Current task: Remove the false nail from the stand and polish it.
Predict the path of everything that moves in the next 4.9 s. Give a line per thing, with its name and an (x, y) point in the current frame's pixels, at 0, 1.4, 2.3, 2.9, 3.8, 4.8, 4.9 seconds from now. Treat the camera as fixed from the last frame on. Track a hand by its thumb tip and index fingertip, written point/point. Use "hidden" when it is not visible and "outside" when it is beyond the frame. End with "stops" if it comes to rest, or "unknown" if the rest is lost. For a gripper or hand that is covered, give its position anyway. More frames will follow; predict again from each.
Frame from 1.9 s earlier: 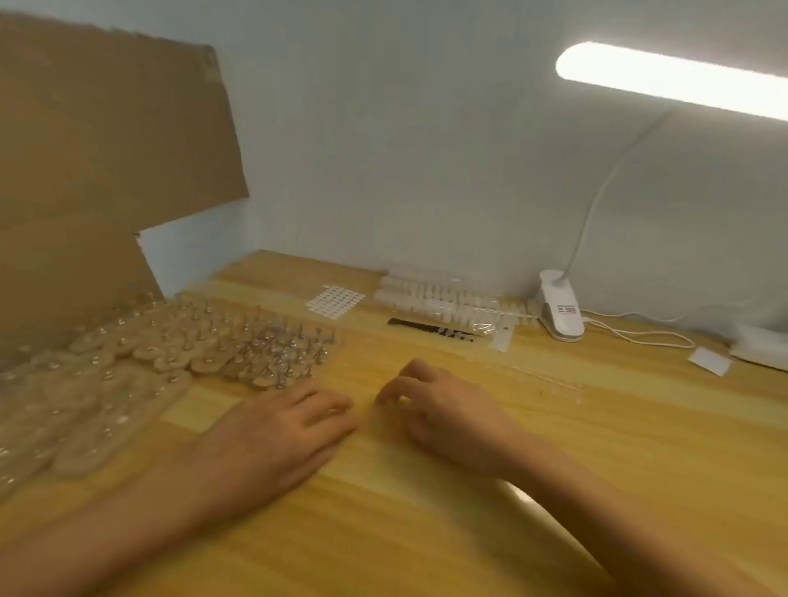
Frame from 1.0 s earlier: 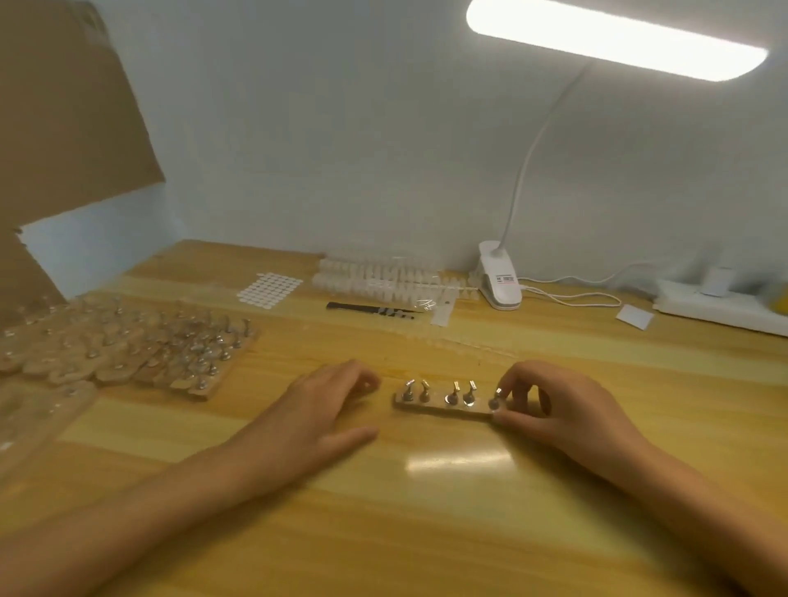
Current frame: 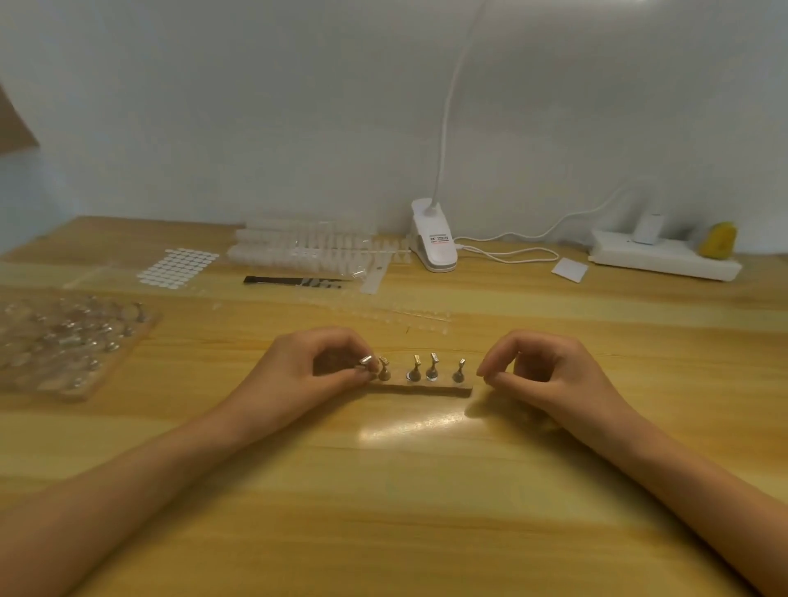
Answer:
pink and purple nail buffer: hidden outside outside (381, 306) (509, 314) hidden hidden
thin wooden stick: hidden hidden outside (427, 316) hidden (402, 312) (402, 312)
left hand: (373, 377)/(379, 365) outside outside (401, 315)/(394, 302) (339, 315)/(338, 292) (325, 307)/(323, 290) (325, 308)/(324, 290)
right hand: (484, 373)/(482, 373) (726, 399)/(710, 395) outside (440, 316)/(443, 312) (505, 329)/(497, 298) (454, 333)/(448, 291) (454, 332)/(447, 290)

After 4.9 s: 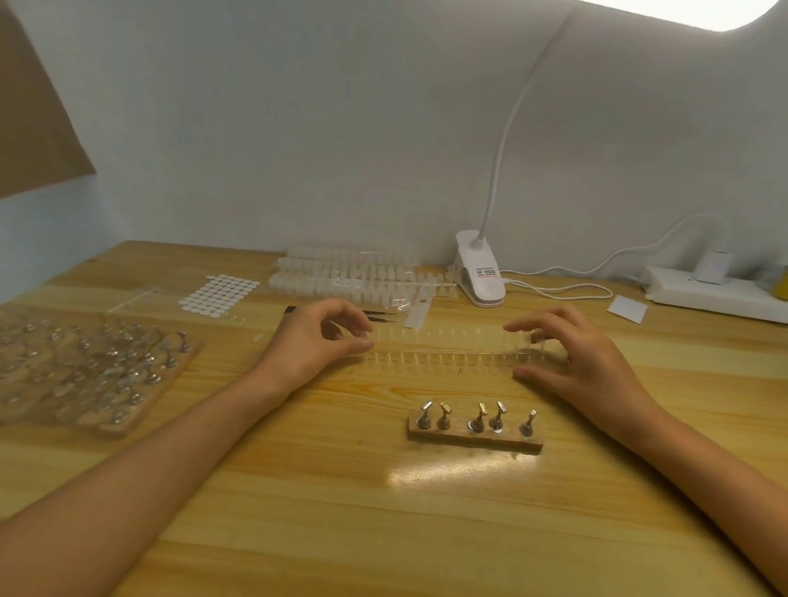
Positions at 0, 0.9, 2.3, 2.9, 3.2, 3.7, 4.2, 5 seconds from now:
long clear strip of false nails: (443, 348) (453, 337) (429, 293) (463, 332) (493, 344) stops
short clear section of false nails: hidden hidden hidden (407, 345) (458, 391) (474, 397) (469, 381) (478, 345)
left hand: (372, 343)/(370, 324) (426, 329)/(427, 326) (415, 301)/(414, 297) (414, 328)/(419, 321) (447, 380)/(457, 359) (454, 368)/(464, 360) (460, 354)/(454, 324) (446, 333)/(442, 330)
right hand: (511, 376)/(504, 329) (467, 341)/(480, 331) (450, 297)/(443, 293) (476, 333)/(468, 340) (520, 392)/(498, 401) (476, 380)/(466, 386) (472, 358)/(468, 356) (474, 345)/(475, 363)

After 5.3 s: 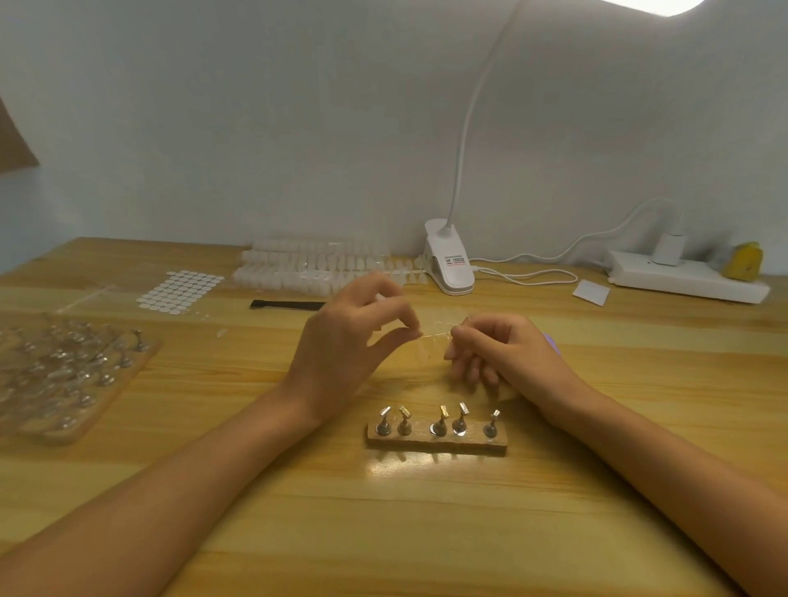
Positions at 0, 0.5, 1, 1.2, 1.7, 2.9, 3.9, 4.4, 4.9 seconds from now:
pink and purple nail buffer: (553, 345) (555, 347) (556, 348) (536, 317) (443, 342) (463, 324) (445, 347) (468, 327) (471, 340)
short clear section of false nails: (435, 340) (429, 359) (411, 373) stops
clear false nail: hidden (398, 313) (405, 319) (420, 321) (433, 329) (439, 328) stops
left hand: (419, 331)/(411, 329) (403, 318)/(394, 321) (405, 321)/(408, 317) (408, 315)/(422, 313) (437, 331)/(431, 327) stops
right hand: (450, 330)/(446, 357) (449, 344)/(457, 327) (548, 363)/(535, 339) (533, 332)/(528, 307) (441, 357)/(448, 321) (443, 341)/(469, 310) (430, 368)/(437, 332) (459, 334)/(465, 305) (468, 319)/(463, 321)

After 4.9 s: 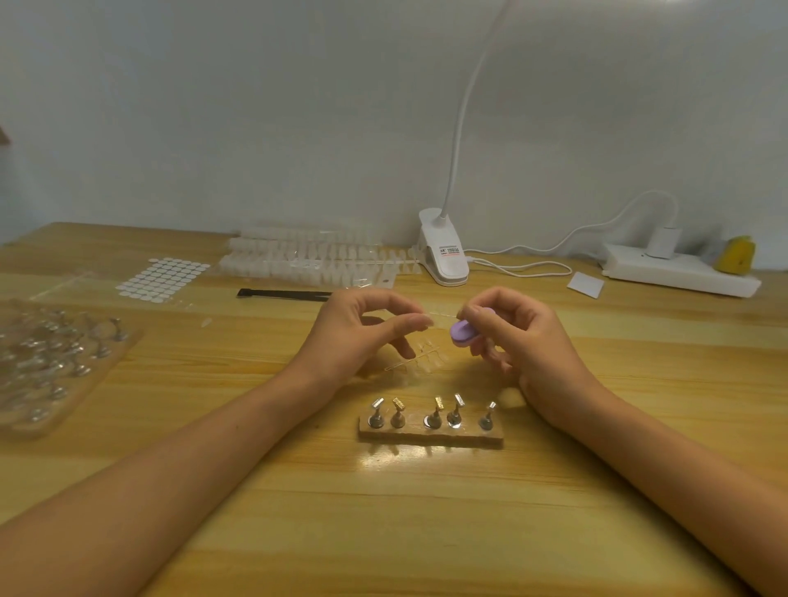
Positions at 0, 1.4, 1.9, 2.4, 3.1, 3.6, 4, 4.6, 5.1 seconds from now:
pink and purple nail buffer: (468, 330) (434, 340) (452, 326) (469, 301) (432, 348) (447, 339) (493, 341) hidden hidden
clear false nail: (435, 320) (430, 318) (429, 316) (435, 323) (431, 323) (433, 323) (430, 334) (418, 326) (373, 330)
left hand: (433, 316)/(430, 318) (430, 316)/(428, 317) (432, 314)/(425, 319) (437, 321)/(431, 326) (435, 320)/(431, 324) (436, 324)/(431, 327) (436, 331)/(429, 336) (426, 319)/(415, 334) (377, 299)/(389, 347)
right hand: (465, 309)/(459, 311) (425, 342)/(441, 322) (437, 328)/(461, 308) (462, 302)/(478, 291) (424, 350)/(443, 326) (437, 337)/(460, 316) (485, 344)/(500, 320) (409, 350)/(404, 316) (372, 345)/(376, 315)

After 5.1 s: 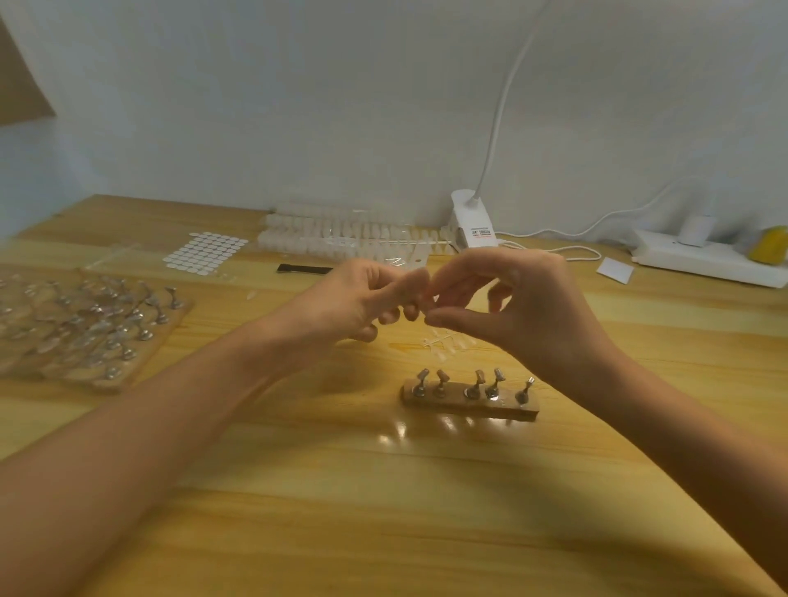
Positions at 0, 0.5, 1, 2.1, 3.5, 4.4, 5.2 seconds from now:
pink and purple nail buffer: hidden hidden hidden (528, 334) (528, 334) (484, 320) (475, 312)
short clear section of false nails: (448, 343) (448, 343) (448, 343) (448, 343) (468, 298) hidden hidden
clear false nail: (424, 305) (434, 373) (417, 370) stops
left hand: (434, 276)/(437, 322) (426, 391)/(433, 380) (425, 390)/(421, 382) (415, 333)/(417, 329) (452, 286)/(452, 292) (469, 295)/(467, 300) (472, 300)/(468, 299)
right hand: (425, 319)/(427, 292) (426, 390)/(439, 370) (412, 386)/(418, 365) (514, 400)/(500, 369) (488, 305)/(486, 289) (473, 331)/(469, 318) (474, 317)/(466, 297)

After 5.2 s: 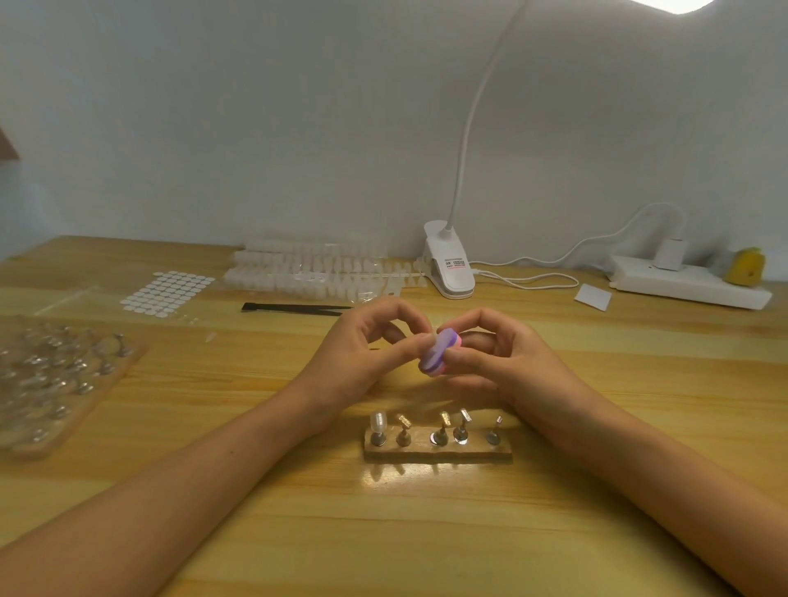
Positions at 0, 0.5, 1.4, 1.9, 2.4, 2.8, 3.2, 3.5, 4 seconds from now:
pink and purple nail buffer: (440, 352) (438, 361) (452, 346) (435, 371) (446, 356) (454, 338) (454, 347) (458, 343) (458, 342)
right hand: (441, 356)/(435, 333) (449, 348)/(448, 336) (455, 344)/(459, 336) (444, 358)/(450, 345) (457, 340)/(455, 313) (465, 339)/(468, 324) (457, 346)/(469, 325) (458, 347)/(469, 332) (460, 342)/(474, 332)

